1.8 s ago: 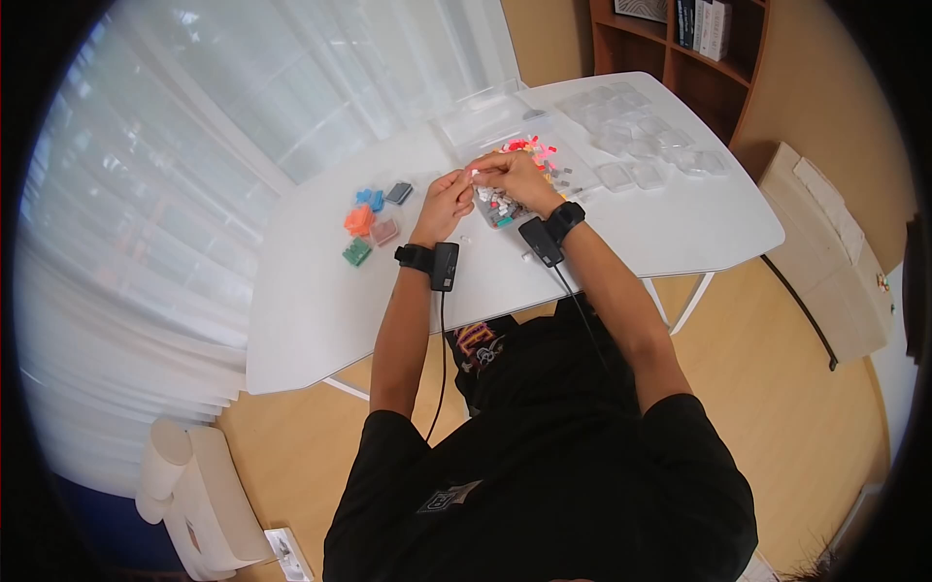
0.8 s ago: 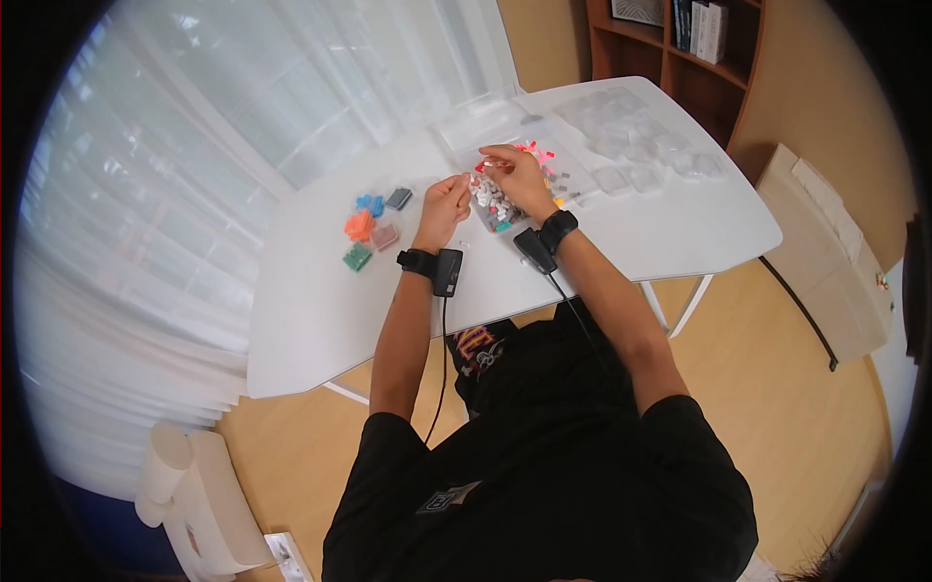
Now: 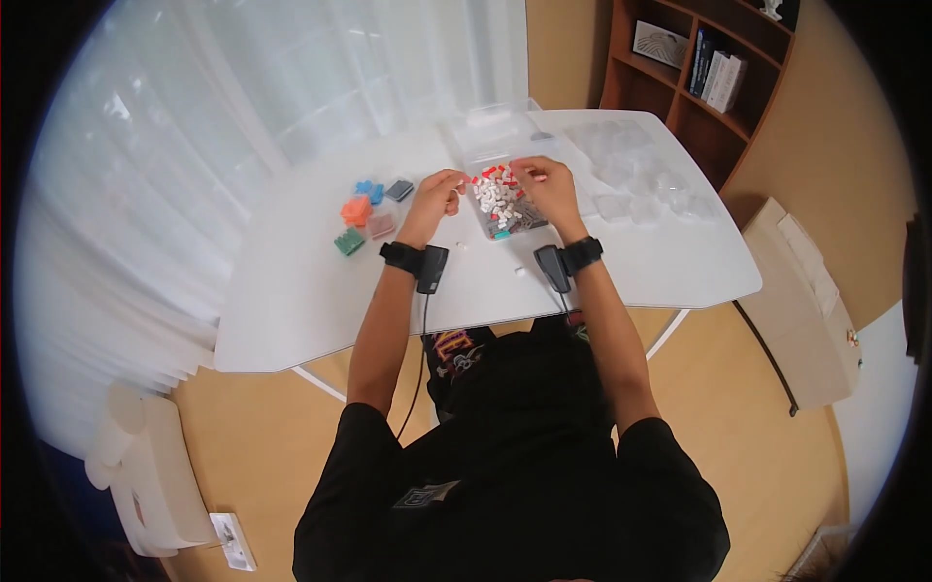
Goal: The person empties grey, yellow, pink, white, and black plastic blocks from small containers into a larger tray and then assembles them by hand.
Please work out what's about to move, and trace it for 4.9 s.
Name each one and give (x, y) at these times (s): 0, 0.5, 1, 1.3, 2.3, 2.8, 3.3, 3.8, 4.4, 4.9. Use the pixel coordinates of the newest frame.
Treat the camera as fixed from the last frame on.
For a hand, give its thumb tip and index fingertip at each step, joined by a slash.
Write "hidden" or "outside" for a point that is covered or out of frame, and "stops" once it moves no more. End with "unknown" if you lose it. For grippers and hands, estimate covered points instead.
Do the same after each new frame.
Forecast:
left hand: (457, 175)/(470, 179) (427, 235)/(410, 235) (432, 233)/(423, 232) (461, 207)/(451, 208) (451, 214)/(440, 208) (448, 203)/(440, 205) (445, 202)/(438, 204) (446, 205)/(440, 205) (426, 246)/(421, 247) (466, 213)/(458, 209)
right hand: (518, 175)/(515, 168) (504, 264)/(500, 261) (461, 245)/(454, 245) (476, 254)/(474, 254) (575, 178)/(573, 171) (578, 175)/(579, 168) (571, 178)/(572, 178) (566, 179)/(569, 179) (516, 264)/(514, 257) (550, 185)/(540, 177)

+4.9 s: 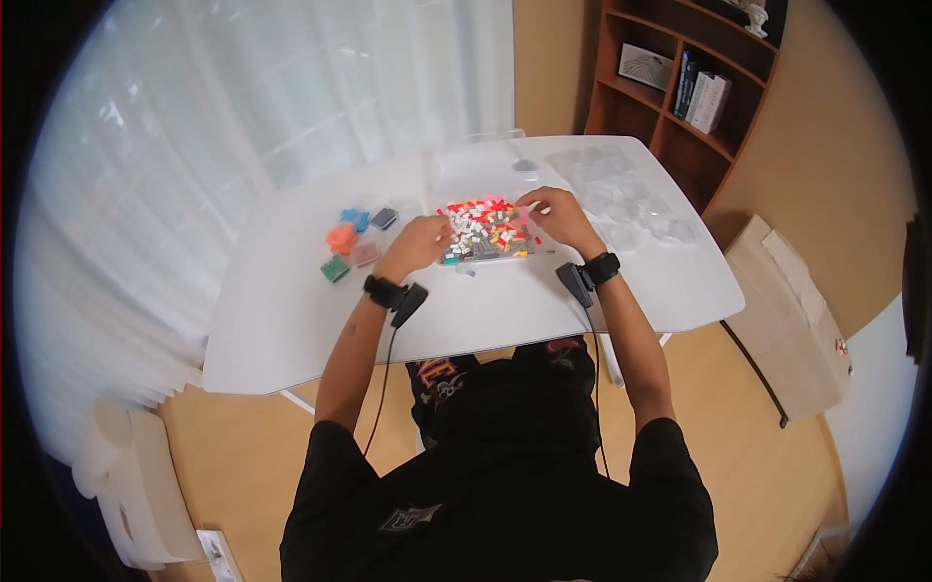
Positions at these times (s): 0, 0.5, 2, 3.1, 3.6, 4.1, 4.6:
small white block piece: hidden hidden hidden hidden (435, 243) (484, 194) (497, 202)
left hand: (449, 243)/(441, 239) (425, 260)/(415, 255) (440, 234)/(431, 228) (444, 218)/(441, 209) (437, 251)/(433, 245) (477, 201)/(477, 196) (490, 214)/(491, 200)
right hand: (532, 215)/(523, 207) (539, 241)/(542, 237) (474, 266)/(470, 264) (531, 194)/(529, 191) (526, 197)/(524, 195) (515, 200)/(512, 200) (504, 207)/(501, 206)

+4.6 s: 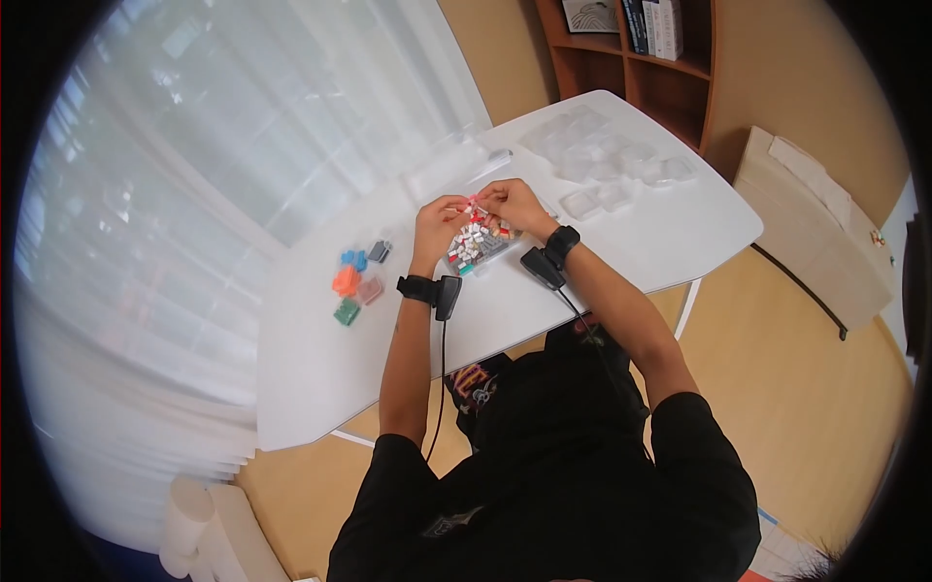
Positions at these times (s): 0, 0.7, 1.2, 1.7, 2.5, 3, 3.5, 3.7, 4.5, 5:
small empty clear container: (399, 236) (399, 236) (399, 236) (399, 236) (399, 236) (399, 236) (391, 230) (399, 226) (449, 200) (578, 168)
left hand: (468, 216)/(466, 202) (463, 212)/(466, 211) (469, 216)/(470, 213) (471, 216)/(472, 211) (468, 213)/(472, 212) (453, 213)/(454, 204) (400, 226)/(380, 223) (411, 224)/(385, 220) (436, 210)/(428, 204) (390, 271)/(376, 262)
right hand: (479, 205)/(477, 204) (472, 213)/(471, 208) (475, 215)/(471, 209) (476, 213)/(470, 205) (474, 214)/(467, 205) (482, 207)/(476, 203) (489, 198)/(484, 194) (492, 196)/(485, 194) (471, 209)/(467, 192) (572, 165)/(575, 166)

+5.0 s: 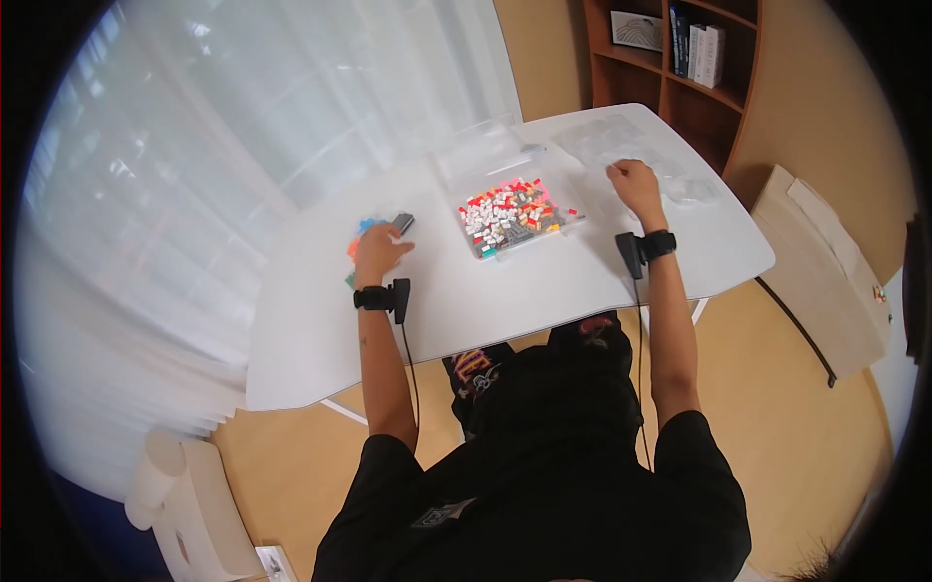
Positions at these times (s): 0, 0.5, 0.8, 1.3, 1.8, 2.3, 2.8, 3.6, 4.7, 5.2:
small clear container with pinkish-brown blocks: (384, 255) (382, 252) (440, 198) (477, 203) (478, 202) (488, 201) (494, 195) (492, 197) (475, 201) (475, 199)
left hand: (411, 245)/(398, 234) (396, 258)/(386, 241) (449, 205)/(443, 183) (488, 218)/(476, 176) (489, 218)/(476, 186) (499, 225)/(489, 191) (487, 215)/(475, 184) (494, 218)/(489, 177) (472, 206)/(466, 186) (470, 200)/(468, 194)
right hand: (608, 170)/(610, 171) (624, 184)/(634, 184) (528, 171)/(525, 170) (497, 198)/(490, 192) (493, 196)/(490, 191) (487, 210)/(492, 195) (505, 191)/(500, 183) (511, 181)/(492, 194) (507, 186)/(495, 197) (507, 191)/(494, 205)

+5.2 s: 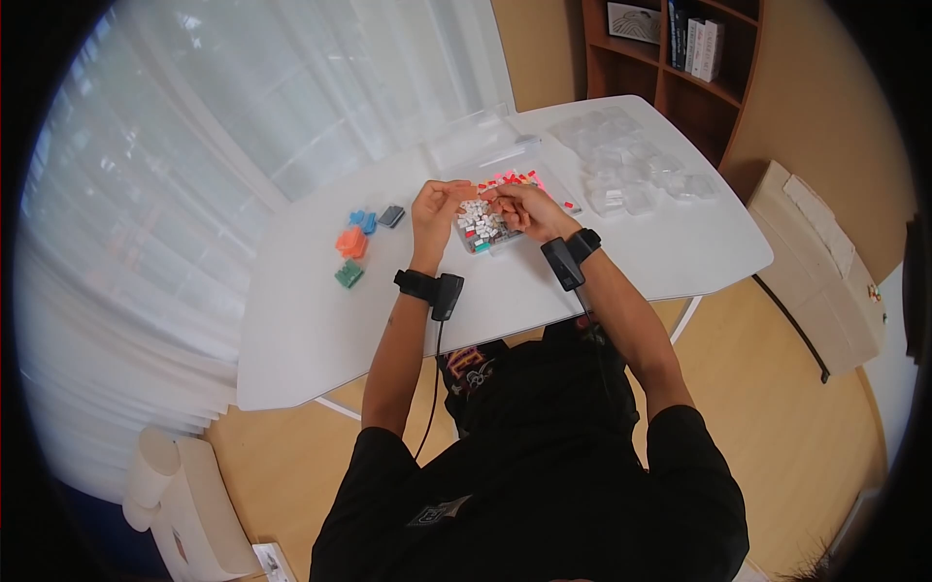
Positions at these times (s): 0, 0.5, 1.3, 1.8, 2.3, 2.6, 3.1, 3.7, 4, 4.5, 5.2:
small clear container with pinkish-brown blocks: (467, 194) (474, 196) (488, 198) (454, 194) (447, 198) (467, 200) (439, 197) (442, 198) (442, 198) (442, 199) (455, 201)
left hand: (463, 193)/(460, 187) (469, 200)/(472, 191) (486, 206)/(486, 213) (434, 188)/(441, 196) (440, 185)/(445, 198) (473, 200)/(474, 201) (443, 190)/(446, 193) (447, 191)/(449, 195) unknown
right hand: (500, 184)/(487, 198) (501, 191)/(486, 191) (506, 182)/(491, 178) (506, 174)/(495, 171) (498, 183)/(491, 183) (480, 207)/(476, 200) (481, 249)/(475, 241) (483, 254)/(479, 248) (483, 252)/(481, 243) (485, 254)/(479, 244) (478, 232)/(477, 228)

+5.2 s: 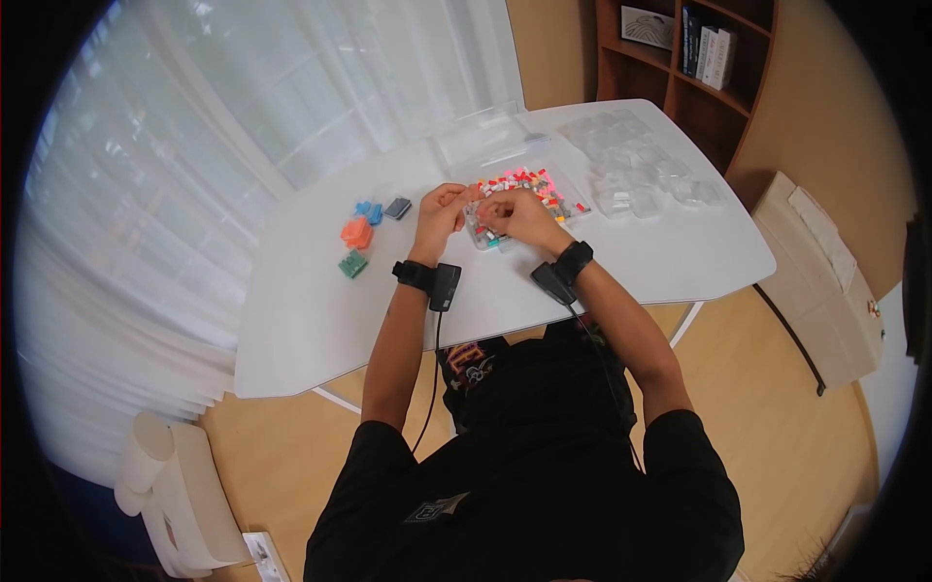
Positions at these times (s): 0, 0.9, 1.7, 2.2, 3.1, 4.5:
left hand: (470, 189)/(469, 193) (488, 203)/(488, 196) (490, 206)/(487, 197) (489, 206)/(487, 198) (489, 204)/(487, 197) (492, 207)/(494, 207)
right hand: (486, 228)/(485, 224) (493, 196)/(488, 190) (494, 201)/(492, 194) (497, 201)/(494, 197) (499, 203)/(495, 200) (491, 200)/(493, 199)

